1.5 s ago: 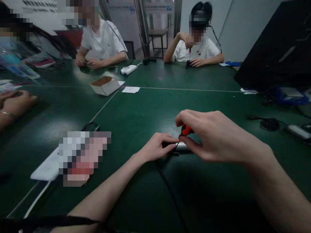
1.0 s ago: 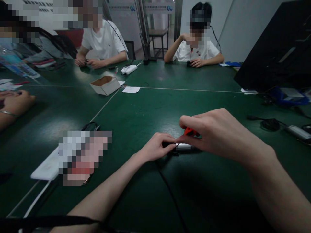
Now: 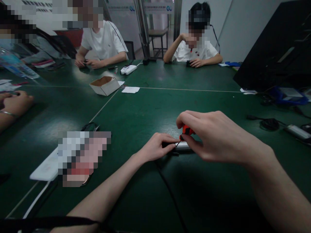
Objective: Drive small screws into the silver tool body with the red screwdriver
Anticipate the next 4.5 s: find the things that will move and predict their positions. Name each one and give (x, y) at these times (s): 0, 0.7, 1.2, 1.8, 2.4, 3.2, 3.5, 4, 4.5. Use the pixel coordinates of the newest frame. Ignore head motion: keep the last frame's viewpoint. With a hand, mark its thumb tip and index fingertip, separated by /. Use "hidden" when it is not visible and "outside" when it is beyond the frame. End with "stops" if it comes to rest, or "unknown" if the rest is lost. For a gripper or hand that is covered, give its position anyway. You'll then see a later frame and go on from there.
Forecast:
right hand: (187, 137)/(183, 133) (185, 138)/(184, 133) (181, 138)/(187, 134) (186, 136)/(185, 133) (186, 139)/(183, 134) (185, 139)/(183, 134) (183, 141)/(185, 135) (178, 140)/(187, 136) (181, 140)/(189, 137)

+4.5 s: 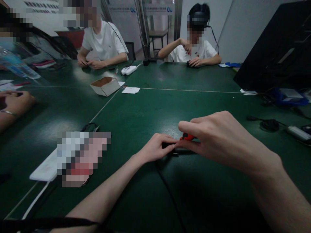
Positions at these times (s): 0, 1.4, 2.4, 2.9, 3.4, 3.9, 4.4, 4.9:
red and black screwdriver: (187, 137) (186, 132) (179, 137) (179, 137) (181, 128) (182, 120) (181, 116) (178, 115)
left hand: (177, 147)/(182, 148) (176, 146)/(178, 148) (177, 151)/(179, 148) (178, 150)/(178, 151) (178, 150)/(180, 149) (176, 148)/(181, 142) (177, 146)/(178, 141) (176, 154)/(176, 141)
right hand: (180, 140)/(189, 138) (176, 137)/(186, 132) (177, 137)/(177, 135) (176, 143)/(176, 135) (180, 135)/(176, 125) (174, 121)/(175, 108) (178, 113)/(179, 100) (179, 110)/(177, 96)

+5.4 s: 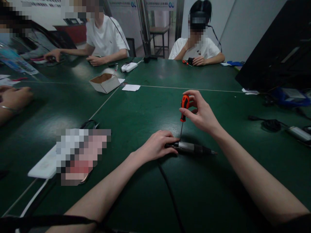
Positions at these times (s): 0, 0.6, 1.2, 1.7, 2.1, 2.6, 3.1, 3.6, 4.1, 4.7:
right hand: (182, 111)/(183, 97) (183, 109)/(186, 97) (185, 106)/(191, 97) (187, 106)/(194, 98) (186, 105)/(188, 97) (185, 104)/(190, 97) (184, 105)/(192, 97) (185, 104)/(186, 96) (185, 104)/(191, 97) (185, 105)/(194, 96)

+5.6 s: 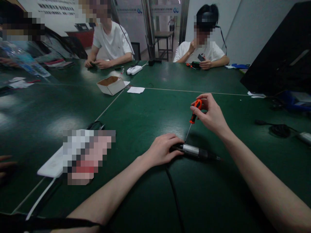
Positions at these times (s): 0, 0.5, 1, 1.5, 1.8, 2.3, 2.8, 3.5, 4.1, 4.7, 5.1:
right hand: (191, 108)/(196, 100) (191, 107)/(199, 100) (190, 107)/(196, 100) (192, 107)/(191, 99) (191, 107)/(198, 100) (191, 107)/(197, 100) (190, 111)/(187, 100) (189, 112)/(186, 103) (192, 110)/(188, 103) (189, 111)/(188, 103) (188, 110)/(196, 101)

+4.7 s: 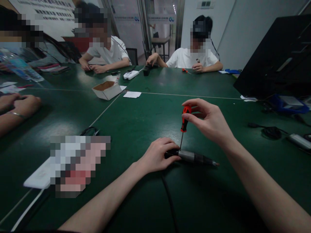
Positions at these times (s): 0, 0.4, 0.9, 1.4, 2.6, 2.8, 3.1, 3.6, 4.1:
right hand: (184, 116)/(183, 108) (183, 115)/(190, 107) (185, 115)/(181, 106) (182, 118)/(191, 108) (183, 115)/(190, 107) (183, 115)/(190, 106) (185, 115)/(185, 107) (186, 114)/(182, 105) (185, 116)/(187, 107)

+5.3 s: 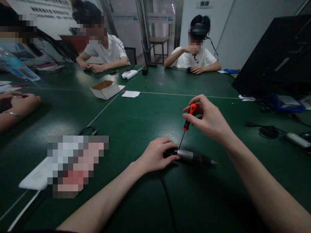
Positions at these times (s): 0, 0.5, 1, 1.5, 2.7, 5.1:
red and black screwdriver: (188, 122) (188, 122) (190, 120) (185, 138) (182, 143) hidden
left hand: (178, 158)/(178, 150) (178, 158)/(178, 150) (178, 158)/(179, 150) (178, 158)/(177, 149) (178, 158)/(177, 150) (174, 150)/(176, 146)
right hand: (183, 115)/(188, 107) (185, 115)/(188, 102) (189, 112)/(189, 104) (180, 145)/(178, 144) (181, 148)/(179, 149) unknown

